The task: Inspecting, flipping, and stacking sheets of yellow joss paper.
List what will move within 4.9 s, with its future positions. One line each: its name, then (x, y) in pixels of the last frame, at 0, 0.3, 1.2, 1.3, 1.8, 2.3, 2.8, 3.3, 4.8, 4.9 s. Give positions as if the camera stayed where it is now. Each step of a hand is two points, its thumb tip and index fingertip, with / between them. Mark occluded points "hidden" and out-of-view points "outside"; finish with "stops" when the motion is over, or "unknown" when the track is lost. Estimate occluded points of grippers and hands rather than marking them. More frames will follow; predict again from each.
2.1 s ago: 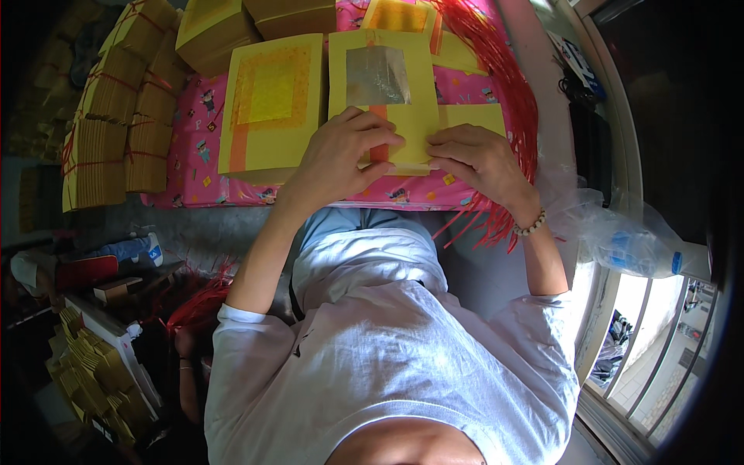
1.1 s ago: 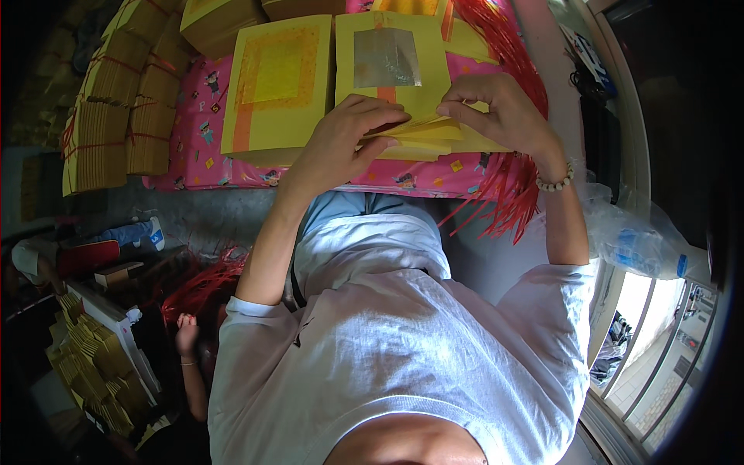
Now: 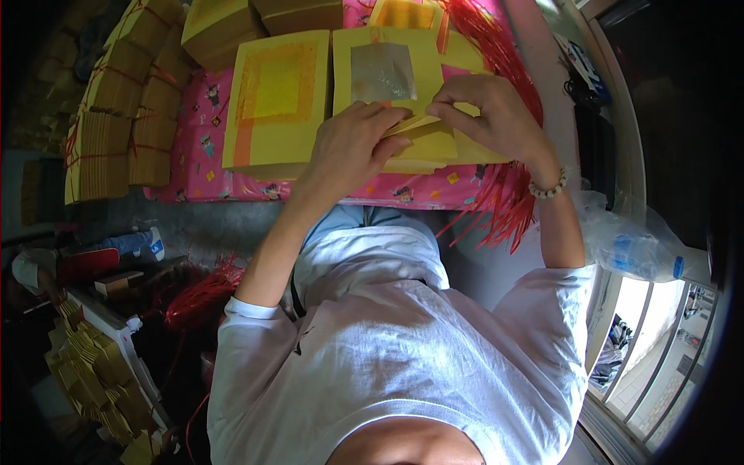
yellow joss paper sheets with silver foil: (387, 81) (388, 43) (428, 89) (429, 88) (427, 87) (423, 82) (423, 87) (407, 59) (304, 68) (309, 68)
left hand: (399, 138)/(402, 116) (370, 97)/(373, 79) (399, 157)/(418, 147) (401, 149)/(425, 132) (395, 95)/(360, 57) (394, 84)/(391, 66) (399, 60)/(408, 49) (383, 55)/(386, 36) (272, 61)/(280, 52) (279, 58)/(287, 49)
right hand: (441, 112)/(444, 104) (456, 84)/(463, 60) (410, 179)/(419, 103) (409, 172)/(418, 105) (409, 111)/(429, 71) (413, 100)/(439, 58) (433, 69)/(441, 55) (408, 61)/(421, 36) (299, 62)/(300, 59) (305, 60)/(303, 58)

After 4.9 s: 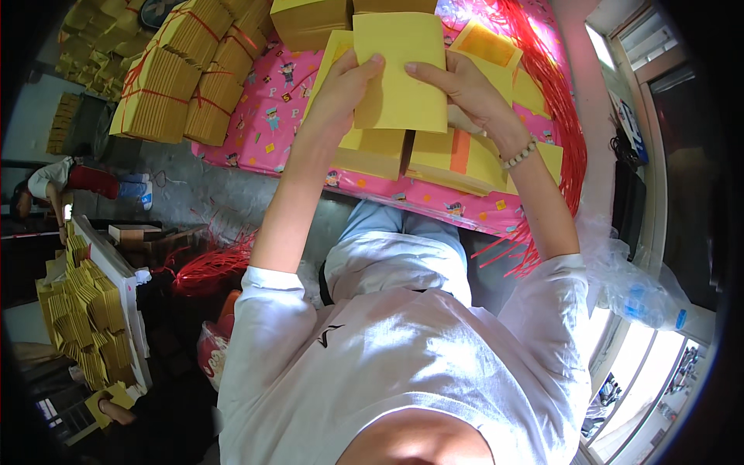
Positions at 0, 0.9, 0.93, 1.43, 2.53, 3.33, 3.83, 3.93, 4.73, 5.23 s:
yellow joss paper sheets with silver foil: (400, 72) (515, 134) (518, 136) (531, 161) (546, 158) (555, 169) (559, 180) (560, 172) (526, 171) (525, 173)
left hand: (381, 54)/(386, 49) (478, 126)/(477, 105) (481, 127)/(481, 106) (500, 138)/(505, 120) (523, 129)/(524, 115) (528, 139)/(528, 126) (542, 150)/(543, 134) (552, 148)/(548, 134) (511, 166)/(514, 140) (509, 165)/(519, 138)
right hand: (410, 63)/(402, 61) (513, 144)/(510, 124) (521, 142)/(517, 122) (552, 139)/(542, 128) (538, 178)/(524, 177) (566, 176)/(553, 176) (581, 177)/(573, 173) (579, 178)/(572, 171) (538, 186)/(539, 184) (544, 189)/(547, 188)

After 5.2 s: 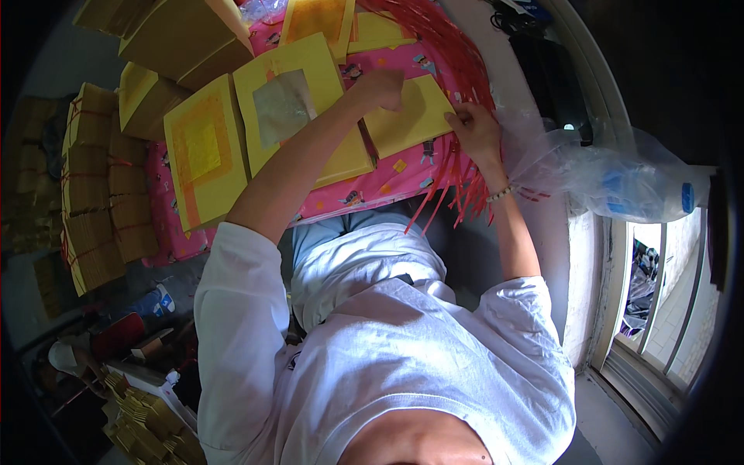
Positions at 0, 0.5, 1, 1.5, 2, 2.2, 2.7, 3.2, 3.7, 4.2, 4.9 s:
yellow joss paper sheets with silver foil: (409, 116) (407, 118) (339, 129) stops
yellow joss paper sheets with silver foil: (291, 110) (291, 110) (291, 110) (291, 110) (289, 118) (288, 119) (288, 113) (293, 108) (294, 116) (295, 105) (348, 108)
left hand: (398, 113)/(397, 79) (400, 104)/(397, 76) (326, 164)/(317, 137) (305, 186)/(303, 157) (304, 186)/(297, 163) (306, 185)/(298, 162) (319, 175)/(303, 143) (295, 167)/(310, 137) (297, 179)/(310, 155) (272, 143)/(277, 120) (321, 157)/(315, 132)
right hand: (449, 115)/(454, 111) (452, 113)/(461, 106) (372, 160)/(362, 136) (367, 166)/(358, 145) (363, 154)/(358, 143) (356, 150)/(353, 138) (344, 142)/(345, 132) (355, 141)/(320, 102) (361, 149)/(333, 136) (362, 107)/(390, 48) (338, 142)/(344, 104)

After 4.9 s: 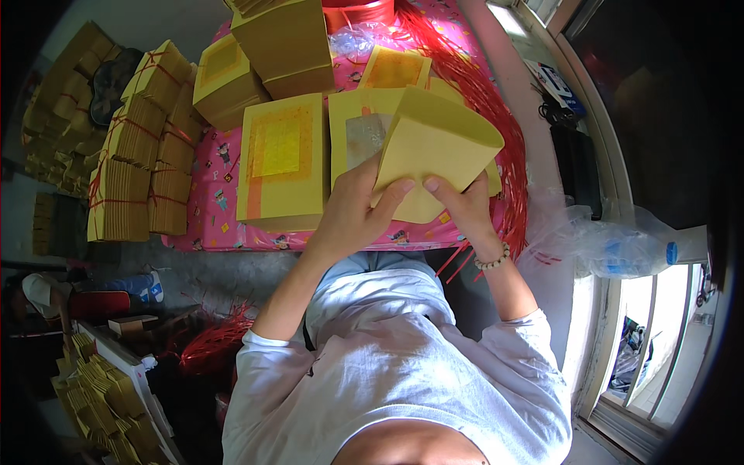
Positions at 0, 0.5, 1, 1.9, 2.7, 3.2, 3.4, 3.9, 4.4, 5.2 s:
yellow joss paper sheets with silver foil: (435, 157) (421, 150) (414, 133) (418, 137) (429, 138) (435, 150) (435, 155) (419, 155) (419, 171) (418, 153)
left hand: (415, 187)/(409, 167) (399, 161)/(392, 134) (403, 129)/(401, 105) (414, 121)/(415, 114) (417, 134)/(410, 113) (416, 149)/(409, 124) (414, 154)/(409, 133) (405, 146)/(400, 124) (405, 155)/(403, 129) (405, 135)/(407, 119)
right hand: (423, 181)/(432, 152) (410, 169)/(419, 140) (418, 138)/(429, 112) (435, 123)/(422, 124) (442, 133)/(431, 125) (446, 153)/(443, 138) (445, 163)/(443, 144) (442, 144)/(433, 140) (464, 126)/(455, 134) (442, 158)/(432, 165)

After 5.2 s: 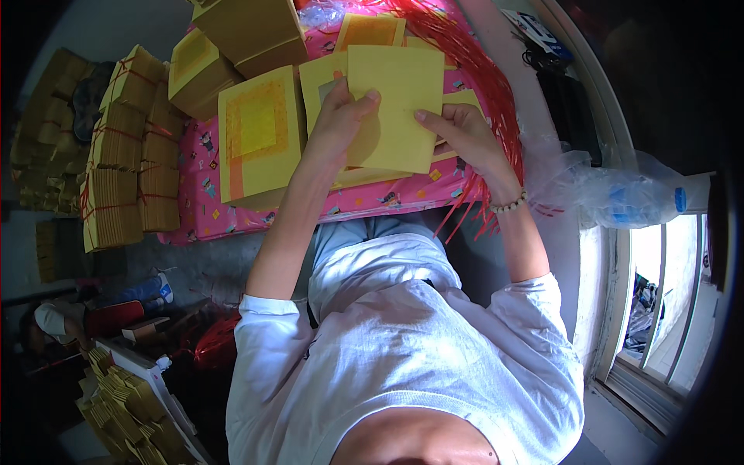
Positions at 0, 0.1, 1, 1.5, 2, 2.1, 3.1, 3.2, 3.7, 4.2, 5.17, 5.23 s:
yellow joss paper sheets with silver foil: (395, 108) (396, 107) (414, 93) (462, 109) (451, 123) (450, 127) (446, 133) (446, 133) (428, 127) stops
yellow joss paper sheets with silver foil: (323, 95) (323, 95) (323, 95) (323, 95) (323, 95) (323, 95) (323, 95) (323, 95) (323, 95) (323, 95) (350, 112) (351, 110)
left hand: (378, 92)/(380, 77) (379, 89)/(382, 76) (397, 77)/(391, 66) (459, 88)/(453, 77) (436, 113)/(431, 92) (434, 120)/(429, 100) (423, 120)/(425, 106) (428, 130)/(425, 108) (419, 117)/(419, 96) (353, 182)/(358, 151) (351, 170)/(354, 149) (352, 170)/(354, 149)
right hand: (420, 110)/(412, 120) (420, 111)/(413, 120) (441, 140)/(435, 144) (497, 111)/(492, 104) (475, 130)/(475, 129) (474, 134)/(476, 132) (477, 134)/(482, 132) (476, 135)/(481, 131) (454, 130)/(459, 113) (410, 164)/(404, 146) (401, 136)/(407, 133) (401, 135)/(407, 133)

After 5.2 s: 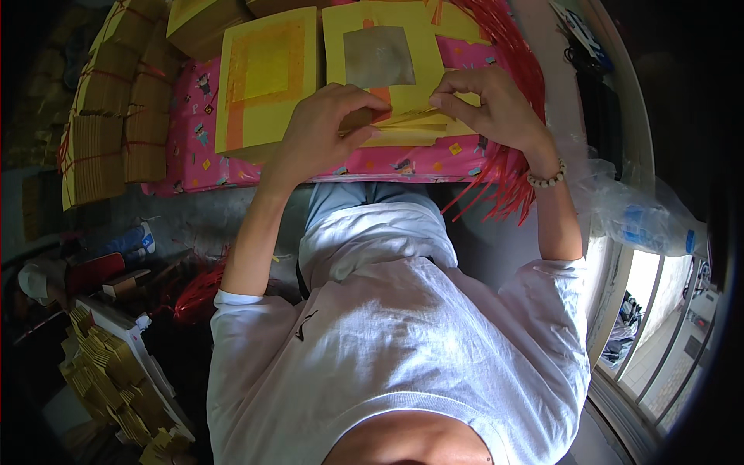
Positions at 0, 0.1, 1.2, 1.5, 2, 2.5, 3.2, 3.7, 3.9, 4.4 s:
yellow joss paper sheets with silver foil: (381, 65) (383, 64) (389, 31) (405, 57) (434, 56) (431, 52) (398, 85) (429, 144) (440, 162) (447, 179)
left hand: (374, 130)/(381, 107) (374, 129)/(381, 106) (385, 80)/(397, 55) (406, 124)/(432, 94) (406, 104)/(411, 106) (409, 66)/(397, 39) (366, 66)/(393, 49) (394, 121)/(431, 123) (402, 140)/(439, 135) (400, 153)/(440, 135)
right hand: (438, 102)/(443, 100) (438, 101)/(443, 100) (442, 72)/(465, 29) (426, 127)/(433, 56) (414, 113)/(425, 60) (420, 92)/(452, 39) (477, 79)/(470, 31) (479, 171)/(442, 129) (496, 183)/(457, 150) (508, 205)/(472, 182)

